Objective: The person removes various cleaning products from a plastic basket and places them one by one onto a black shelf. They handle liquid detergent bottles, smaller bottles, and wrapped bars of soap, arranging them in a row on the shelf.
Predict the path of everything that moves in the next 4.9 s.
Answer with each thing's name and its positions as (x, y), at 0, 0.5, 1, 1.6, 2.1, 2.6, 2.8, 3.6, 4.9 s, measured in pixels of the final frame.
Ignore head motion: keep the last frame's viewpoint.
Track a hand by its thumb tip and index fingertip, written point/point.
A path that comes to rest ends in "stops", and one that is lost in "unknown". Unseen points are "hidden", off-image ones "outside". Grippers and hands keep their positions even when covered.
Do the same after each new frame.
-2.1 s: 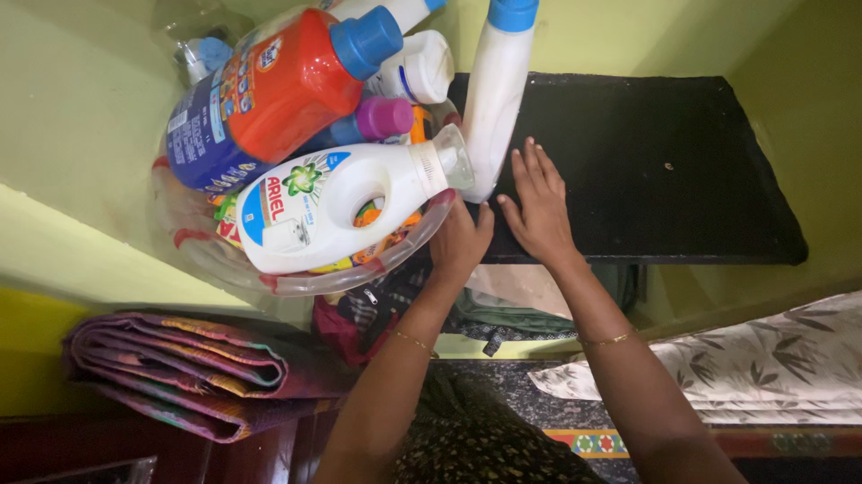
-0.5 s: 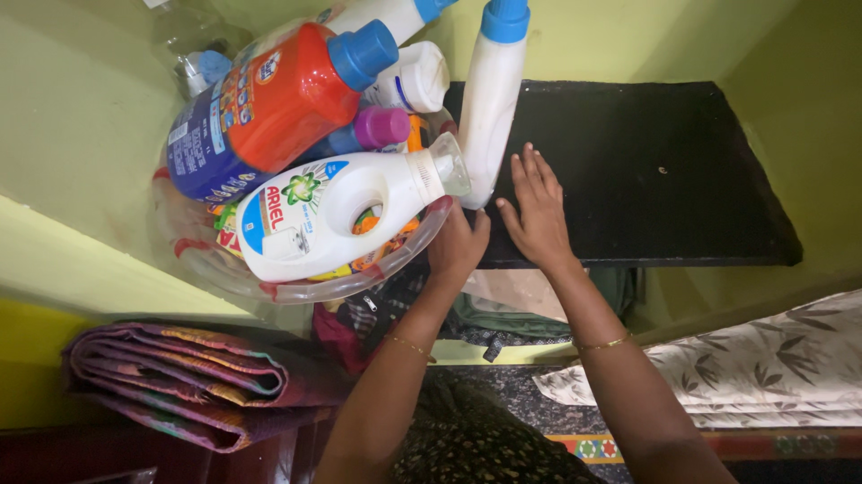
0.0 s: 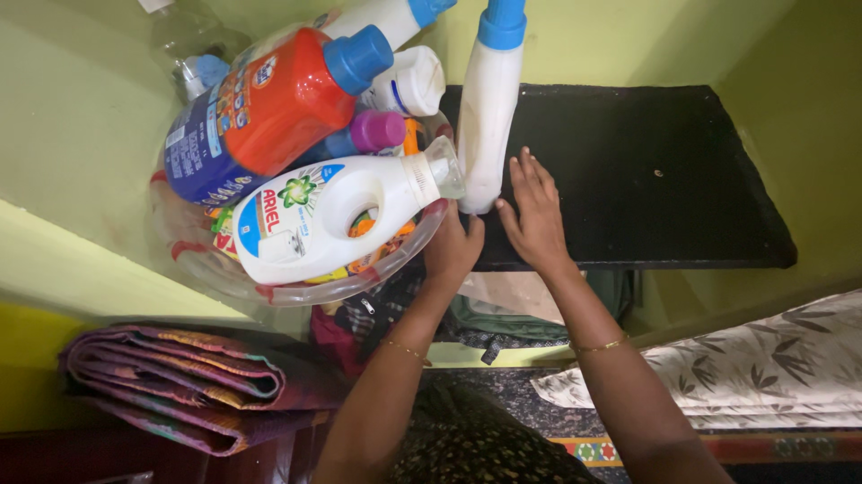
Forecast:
plain white detergent bottle with blue cap: (489, 109) (491, 109) (495, 107) (512, 104) (516, 103) (542, 110) (577, 111) (674, 116) (774, 61)
left hand: (476, 216)/(457, 189) (478, 216)/(462, 190) (480, 218)/(470, 186) (489, 232)/(496, 198) (491, 233)/(501, 205) (492, 230)/(495, 203) (493, 231)/(495, 204) (511, 233)/(510, 198) (624, 180)/(611, 141)
right hand: (499, 204)/(515, 159) (499, 204)/(512, 160) (487, 207)/(528, 153) (496, 201)/(560, 143) (507, 194)/(545, 157) (526, 200)/(564, 168) (553, 193)/(593, 165) (636, 195)/(685, 169) (710, 134)/(762, 127)

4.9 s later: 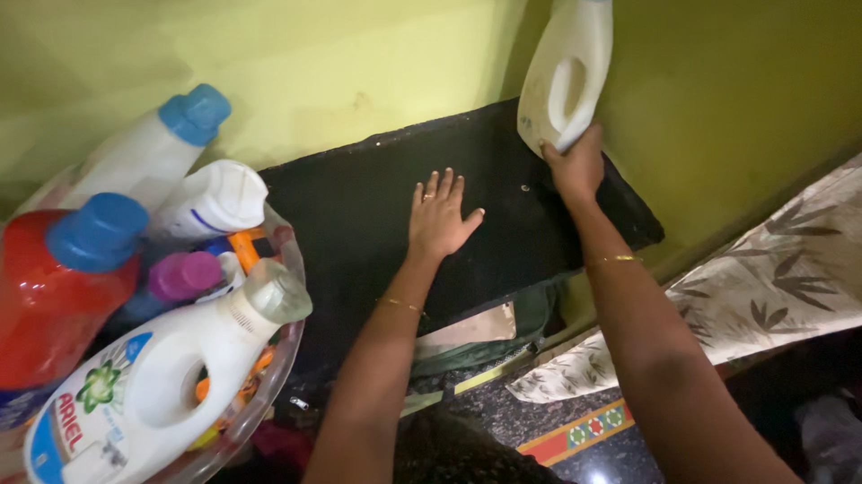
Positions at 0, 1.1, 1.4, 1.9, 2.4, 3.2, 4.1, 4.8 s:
plain white detergent bottle with blue cap: (567, 70) (566, 40) (565, 41) (566, 41) (567, 42) (550, 66) stops
left hand: (482, 211)/(458, 175) (478, 208)/(453, 170) (480, 208)/(453, 171) (480, 207)/(454, 170) (479, 207)/(454, 171) (473, 209)/(453, 182) (433, 259)/(413, 234) (274, 368)/(248, 338)
right hand: (541, 145)/(581, 129) (539, 116)/(581, 97) (540, 115)/(585, 90) (543, 113)/(585, 89) (541, 117)/(589, 91) (535, 177)/(564, 153) (430, 241)/(447, 201) (292, 265)/(280, 213)

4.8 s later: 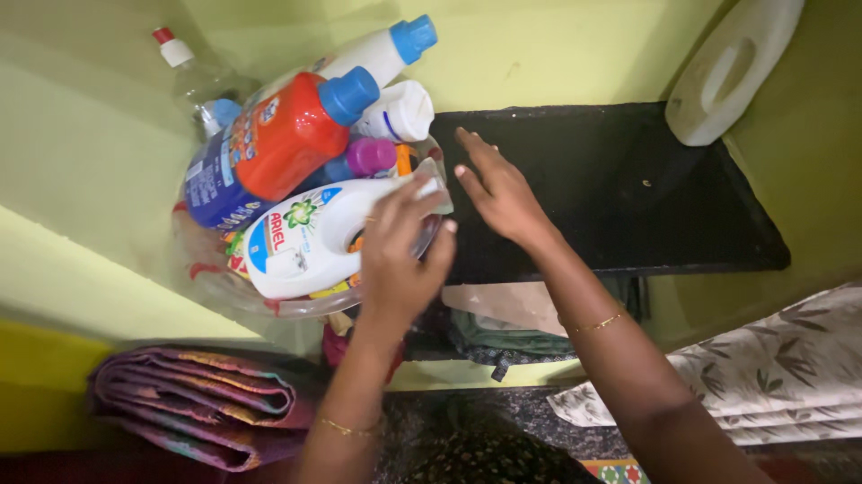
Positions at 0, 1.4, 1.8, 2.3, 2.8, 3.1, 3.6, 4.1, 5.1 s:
red and blue Surf Excel bottle: (272, 148) (273, 141) (281, 138) (276, 140) (283, 127) (317, 119) (513, 144) (587, 156) (719, 137)
left hand: (447, 225)/(439, 194) (317, 180)/(251, 115) (316, 182)/(242, 115) (332, 171)/(222, 117) (341, 150)/(223, 102) (350, 140)/(254, 75) (474, 223)/(486, 131) (551, 189)/(547, 124) (623, 246)/(635, 215)
right hand: (459, 172)/(461, 130) (319, 122)/(340, 94) (335, 130)/(349, 90) (327, 166)/(345, 112) (325, 213)/(352, 158) (384, 213)/(366, 156) (542, 221)/(524, 98) (580, 205)/(613, 130) (667, 197)/(746, 169)

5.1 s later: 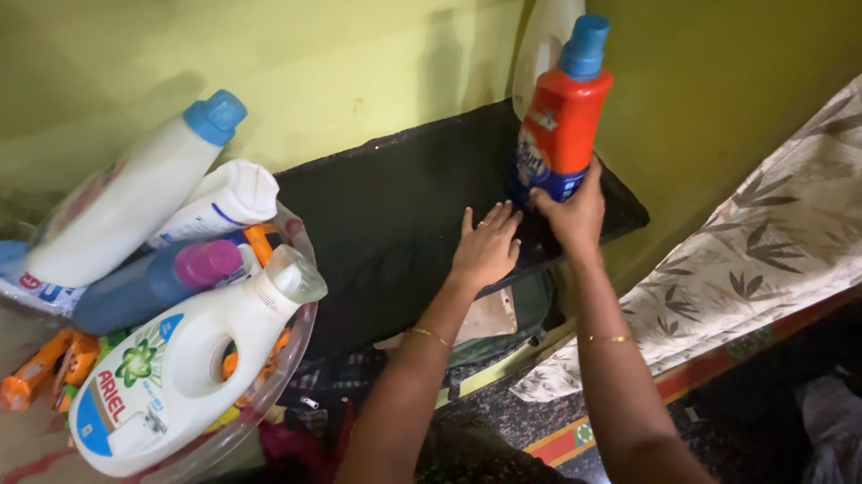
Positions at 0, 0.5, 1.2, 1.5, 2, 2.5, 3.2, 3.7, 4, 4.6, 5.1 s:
red and blue Surf Excel bottle: (559, 126) (603, 107) (604, 93) (606, 91) (609, 91) (608, 95) (589, 111) stops
left hand: (513, 244)/(515, 212) (523, 242)/(515, 207) (524, 241)/(512, 207) (526, 239)/(515, 205) (526, 238)/(515, 205) (526, 240)/(514, 206) (513, 236)/(508, 215) (489, 263)/(486, 239) (454, 272)/(443, 248) (371, 299)/(365, 270) (241, 305)/(199, 277)
right hand: (535, 192)/(588, 150) (574, 165)/(623, 138) (573, 155)/(623, 125) (573, 154)/(636, 128) (578, 154)/(636, 129) (577, 164)/(633, 137) (591, 183)/(619, 174) (562, 192)/(581, 186) (505, 201)/(521, 191) (371, 215)/(367, 203) (282, 224)/(275, 216)

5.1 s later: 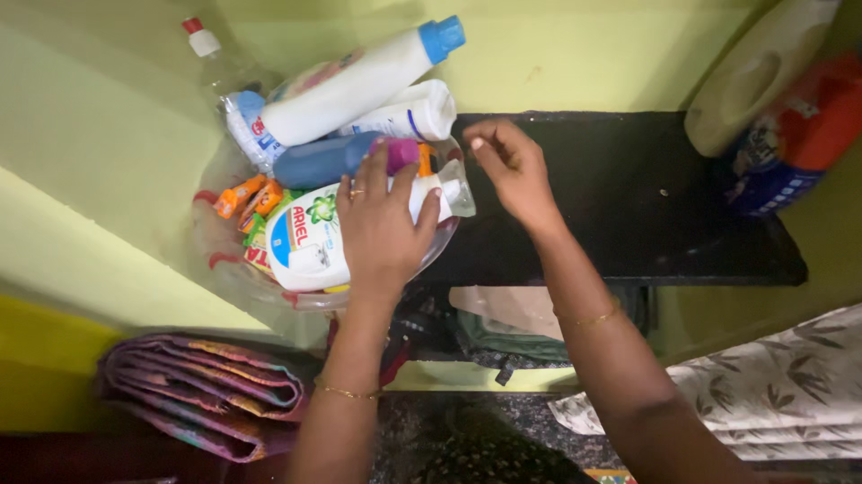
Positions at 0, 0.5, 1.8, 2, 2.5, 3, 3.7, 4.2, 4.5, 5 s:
white bottle with pink label and blue cap: (354, 83) (353, 87) (416, 64) (430, 55) (408, 69) (460, 49) (650, 97) (632, 172) (642, 188) (685, 161)
left hand: (435, 194)/(411, 161) (437, 197)/(413, 168) (446, 206)/(412, 167) (441, 193)/(376, 135) (445, 116)/(369, 46) (470, 88)/(427, 17) (622, 157)/(625, 59) (622, 198)/(632, 132) (623, 212)/(644, 155) (624, 208)/(629, 164)
right hand: (476, 145)/(471, 138) (418, 41)/(430, 42) (474, 52)/outside (494, 47)/outside (449, 117)/(476, 40) (500, 156)/(566, 78) (674, 126)/(736, 49) (657, 182)/(648, 158) (670, 195)/(654, 184) (696, 172)/(706, 171)

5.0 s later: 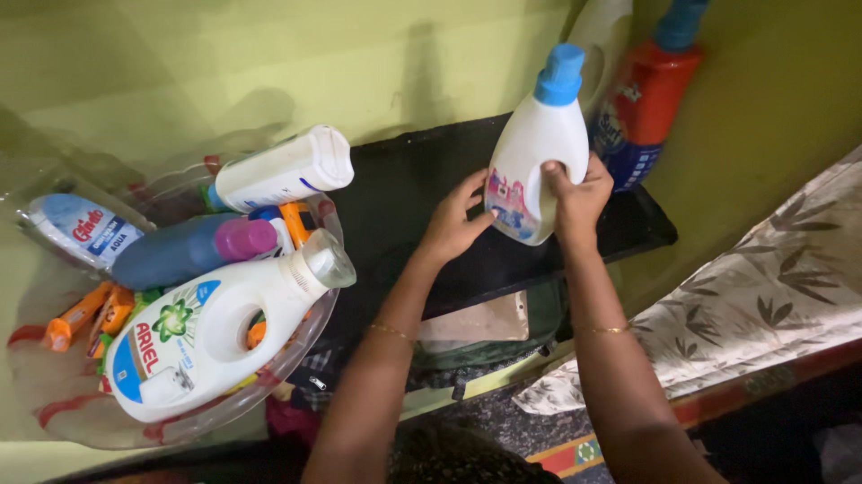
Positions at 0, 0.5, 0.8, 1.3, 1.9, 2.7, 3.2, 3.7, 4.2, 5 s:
white bottle with pink label and blue cap: (536, 156) (539, 137) (543, 127) (544, 115) (553, 95) (562, 77) (567, 69) (570, 59) (580, 46) (577, 44)
left hand: (497, 211)/(490, 168) (505, 231)/(500, 193) (516, 227)/(504, 185) (531, 214)/(508, 174) (534, 216)/(517, 174) (539, 201)/(527, 162) (544, 190)/(533, 152) (547, 179)/(538, 136) (538, 170)/(543, 120) (540, 160)/(540, 111)
right hand: (549, 163)/(557, 160) (537, 150)/(555, 155) (537, 146)/(555, 151) (535, 140)/(557, 139) (539, 130)/(564, 128) (537, 136)/(576, 123) (547, 147)/(582, 141) (560, 143)/(572, 139) (556, 142)/(577, 126) (553, 139)/(576, 121)

